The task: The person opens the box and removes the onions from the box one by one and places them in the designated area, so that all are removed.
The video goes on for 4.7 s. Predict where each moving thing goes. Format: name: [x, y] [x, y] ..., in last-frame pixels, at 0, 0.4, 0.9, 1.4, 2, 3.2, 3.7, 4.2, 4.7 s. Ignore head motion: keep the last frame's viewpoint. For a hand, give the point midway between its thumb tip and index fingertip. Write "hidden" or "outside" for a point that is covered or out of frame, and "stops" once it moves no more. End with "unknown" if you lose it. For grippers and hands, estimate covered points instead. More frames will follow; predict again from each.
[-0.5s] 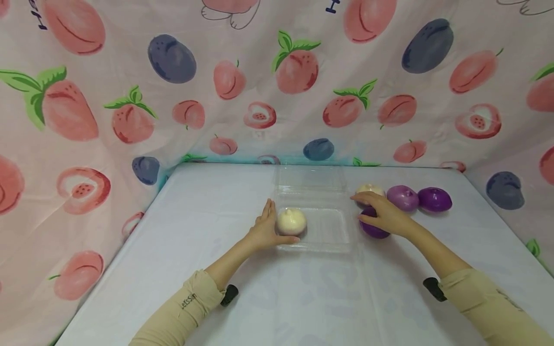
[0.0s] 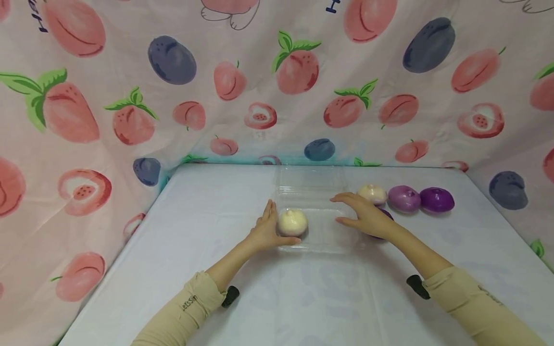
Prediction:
cream-white onion: [293, 222] [293, 222] [293, 222] [293, 222] [293, 222] [305, 216] [318, 209] [345, 204] [364, 208]
right hand: [335, 210] [324, 210] [309, 210] [299, 213] [293, 217] [306, 214] [320, 207] [348, 204] [365, 205]

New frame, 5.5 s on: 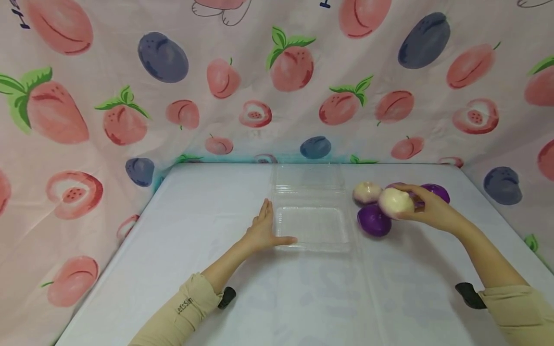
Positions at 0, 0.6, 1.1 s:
cream-white onion: [396, 203] [407, 213] [407, 218]
right hand: [396, 202] [405, 210] [406, 216]

